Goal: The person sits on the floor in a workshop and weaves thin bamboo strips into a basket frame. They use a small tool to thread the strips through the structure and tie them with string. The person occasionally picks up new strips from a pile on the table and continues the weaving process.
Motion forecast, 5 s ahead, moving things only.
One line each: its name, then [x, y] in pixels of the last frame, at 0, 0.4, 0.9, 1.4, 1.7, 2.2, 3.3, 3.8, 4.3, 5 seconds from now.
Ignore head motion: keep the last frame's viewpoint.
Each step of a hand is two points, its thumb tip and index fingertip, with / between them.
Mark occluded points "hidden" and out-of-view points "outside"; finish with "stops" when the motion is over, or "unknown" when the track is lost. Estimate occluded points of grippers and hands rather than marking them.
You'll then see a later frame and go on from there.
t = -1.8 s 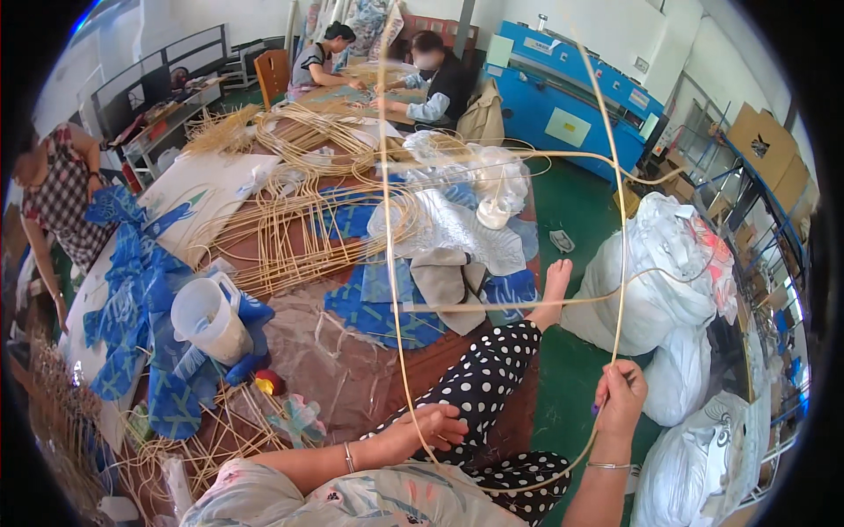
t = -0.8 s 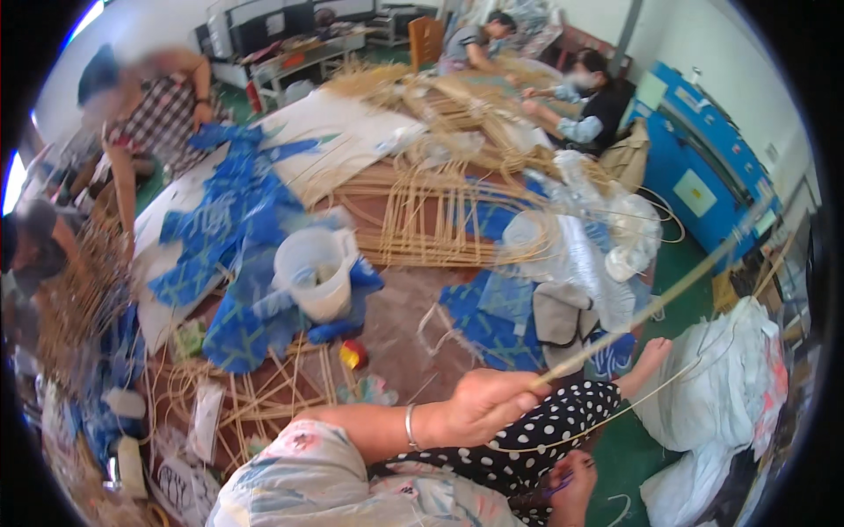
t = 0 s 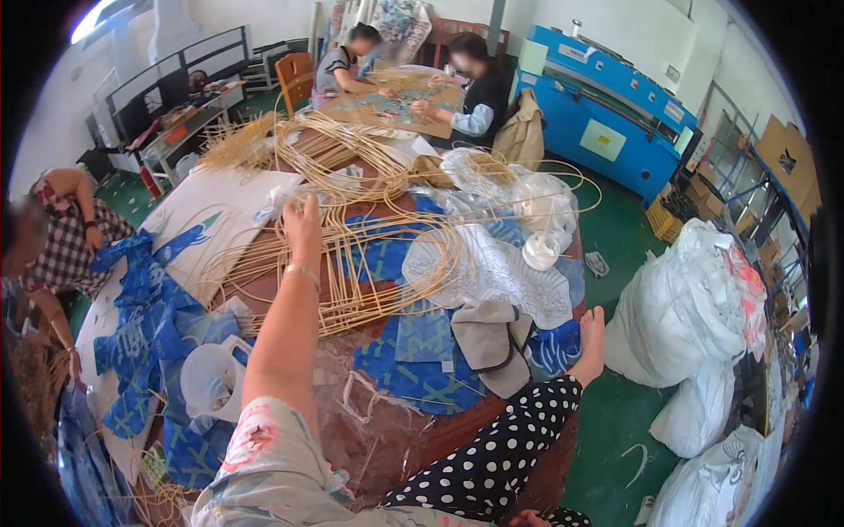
stack of oval bamboo frames: [346, 270] [346, 270] [345, 273] [343, 272] [366, 315] [379, 332] [398, 334] stops
pair of bamboo frames: [501, 191] [501, 191] [501, 191] [501, 191] [501, 191] [501, 191] [511, 207] [515, 198] [464, 128] [634, 374]
small purple snips: hidden hidden hidden hidden hidden [543, 464] [506, 427] [503, 423] [505, 431] [524, 428]
left hand: [311, 199]/[303, 207] [408, 321]/[399, 293] [401, 316]/[394, 294] [395, 312]/[389, 311] [406, 384]/[397, 377] [442, 381]/[440, 366] [444, 239]/[436, 218] [448, 216]/[440, 218] [444, 144]/[441, 150] [518, 401]/[533, 395]
right hand: [534, 512]/[521, 515] [532, 519]/[520, 521] [529, 519]/[519, 523] [528, 520]/[517, 521] [528, 515]/[517, 517] [529, 459]/[535, 455] [498, 423]/[508, 417] [497, 420]/[506, 413] [498, 426]/[506, 420] [520, 429]/[524, 427]

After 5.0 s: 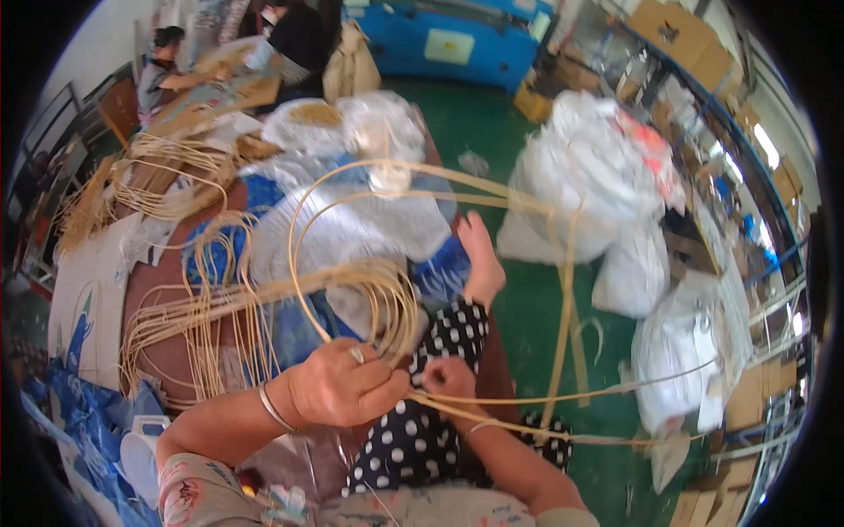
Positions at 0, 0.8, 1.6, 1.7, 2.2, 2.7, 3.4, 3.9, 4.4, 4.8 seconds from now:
pair of bamboo frames: [521, 296] [585, 464] [627, 448] [629, 445] [618, 448] [617, 442] [610, 434] [575, 443] [558, 437] [495, 380]
small purple snips: [435, 377] [518, 457] [533, 471] [532, 466] [512, 440] [512, 430] [508, 432] [515, 439] [506, 451] [517, 433]
left hand: [379, 383]/[389, 374] [391, 503]/[393, 502] [385, 519]/[386, 517] [390, 518]/[389, 514] [492, 497]/[481, 492] [481, 475]/[476, 477] [488, 470]/[485, 468] [498, 466]/[499, 461] [500, 479]/[500, 479] [469, 468]/[468, 467]
right hand: [432, 379]/[434, 376] [518, 451]/[505, 439] [518, 484]/[509, 463] [515, 479]/[507, 456] [494, 456]/[483, 427] [491, 450]/[481, 420] [489, 447]/[480, 421] [497, 446]/[484, 426] [493, 458]/[468, 442] [534, 405]/[517, 411]

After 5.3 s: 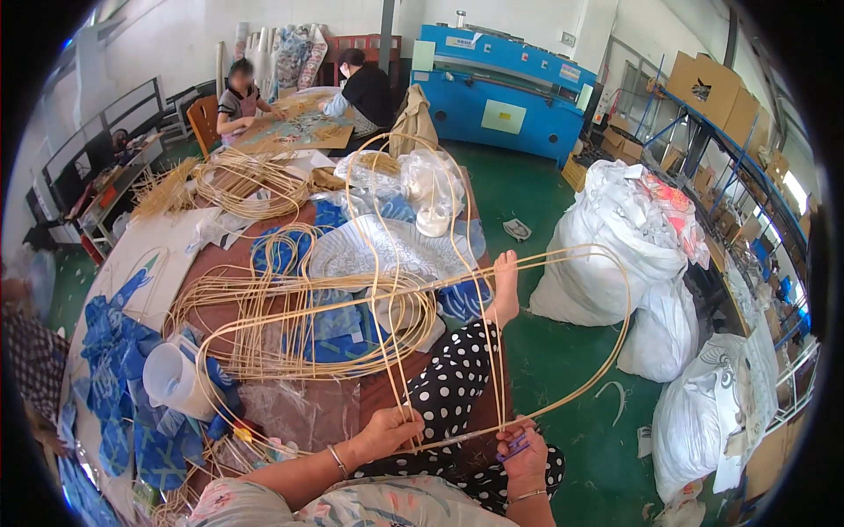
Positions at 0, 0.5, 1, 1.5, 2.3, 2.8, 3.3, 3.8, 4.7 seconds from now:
pair of bamboo frames: [429, 336] [421, 349] [411, 340] [427, 328] [423, 334] [420, 338] [420, 358] [435, 354] [441, 355]
small purple snips: [513, 447] [503, 448] [499, 447] [499, 436] [503, 446] [501, 448] [497, 459] [498, 464] [500, 468]
left hand: [421, 426]/[424, 428] [409, 435]/[410, 429] [405, 436]/[404, 423] [386, 429]/[387, 420] [398, 425]/[399, 418] [403, 426]/[405, 418] [411, 434]/[408, 431] [419, 457]/[421, 441] [416, 464]/[421, 455]
right hand: [531, 428]/[521, 422] [507, 426]/[505, 428] [501, 425]/[498, 428] [492, 424]/[486, 425] [502, 428]/[498, 429] [505, 427]/[501, 429] [505, 433]/[500, 435] [502, 443]/[499, 445] [503, 453]/[499, 446]

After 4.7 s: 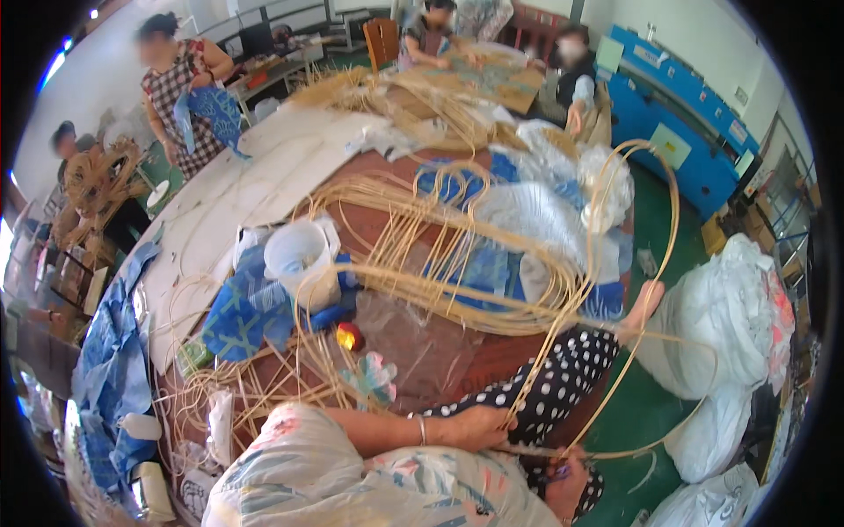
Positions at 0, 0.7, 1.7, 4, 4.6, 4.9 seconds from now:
pair of bamboo frames: [574, 343] [544, 328] [501, 276] [260, 278] [226, 261] [306, 253]
small purple snips: [561, 470] hidden hidden hidden hidden [553, 413]
left hand: [506, 434]/[512, 427] [503, 438]/[512, 424] [491, 391]/[494, 377] [251, 372]/[252, 366] [227, 368]/[226, 361] [306, 362]/[301, 344]
right hand: [572, 458]/[571, 450] [561, 453]/[553, 457] [553, 473]/[550, 477] [645, 463]/[648, 465] [591, 412]/[595, 407] [553, 390]/[552, 364]

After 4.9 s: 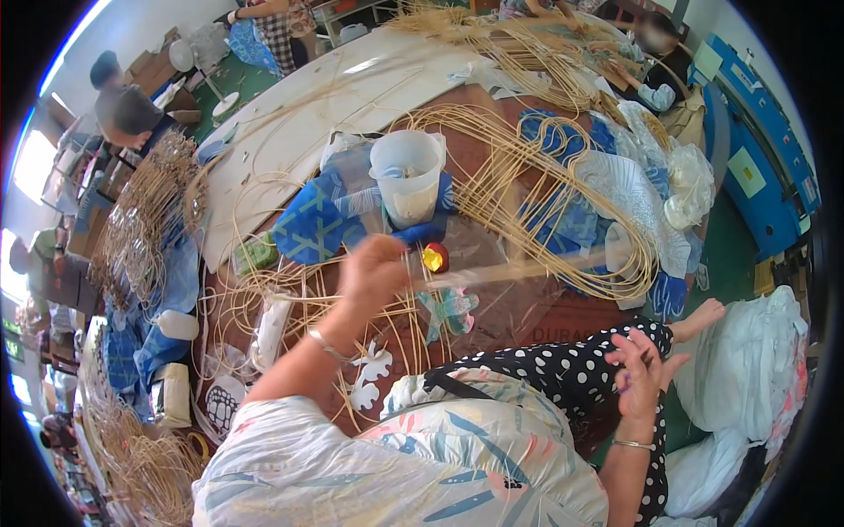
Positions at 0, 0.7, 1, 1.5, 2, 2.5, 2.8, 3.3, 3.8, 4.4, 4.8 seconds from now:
pair of bamboo frames: [435, 158] [629, 265] [645, 264] [659, 272] [666, 282] [665, 298] [658, 299] [662, 309] [663, 305] [668, 301] [670, 303]
small purple snips: [625, 382] [661, 423] [675, 431] [682, 439] [687, 445] [683, 453] [681, 455] [679, 459] [673, 456] [668, 448] [666, 446]
tangled bundle of bamboo frames: [316, 310] [316, 310] [317, 296] [319, 303] [319, 303] [321, 292] [315, 291] [290, 281] [243, 267] [210, 253] [187, 251]
white plastic packet: [269, 329] [269, 329] [269, 329] [269, 329] [269, 329] [269, 329] [269, 329] [212, 308] [152, 267] [102, 293] [83, 297]
left hand: [407, 271]/[404, 251] [335, 293]/[321, 288] [332, 297]/[316, 291] [325, 304]/[316, 297] [317, 305]/[309, 303] [308, 302]/[301, 300] [305, 311]/[298, 308] [276, 287]/[270, 283] [235, 266]/[230, 261] [193, 266]/[189, 264] [175, 267]/[168, 259]
right hand: [635, 357]/[634, 334] [688, 407]/[689, 388] [702, 418]/[704, 399] [710, 427]/[712, 408] [713, 435]/[716, 417] [709, 442]/[712, 426] [707, 444]/[708, 427] [704, 450]/[706, 433] [697, 450]/[700, 433] [692, 445]/[697, 426] [690, 444]/[695, 425]

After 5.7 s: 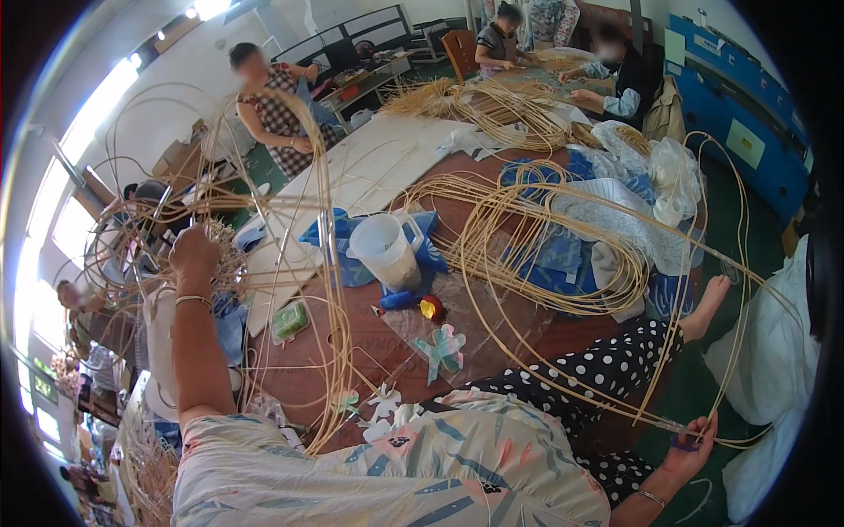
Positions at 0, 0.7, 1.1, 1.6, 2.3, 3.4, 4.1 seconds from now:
pair of bamboo frames: [659, 296] [677, 308] [699, 330] [720, 435] [708, 270] [697, 267] [708, 271]
small purple snips: [684, 441] [683, 457] [696, 490] outside [731, 462] [735, 458] [724, 465]
tangled bundle of bamboo frames: [218, 250] [271, 179] [385, 152] [547, 261] [533, 263] stops
white plastic packet: [161, 336] [355, 335] stops
looped bamboo strip: hidden [303, 337] [303, 337] [303, 337] [303, 337] [301, 339] [244, 224]
left hand: [202, 243]/[200, 238] [245, 169]/[236, 155] [332, 109]/[327, 98] [544, 214]/[545, 213] [291, 330]/[286, 334] [359, 347]/[354, 350] [268, 215]/[267, 223]
right hand: [712, 431]/[715, 409] [711, 449]/[715, 428] [719, 489]/[727, 472] unknown

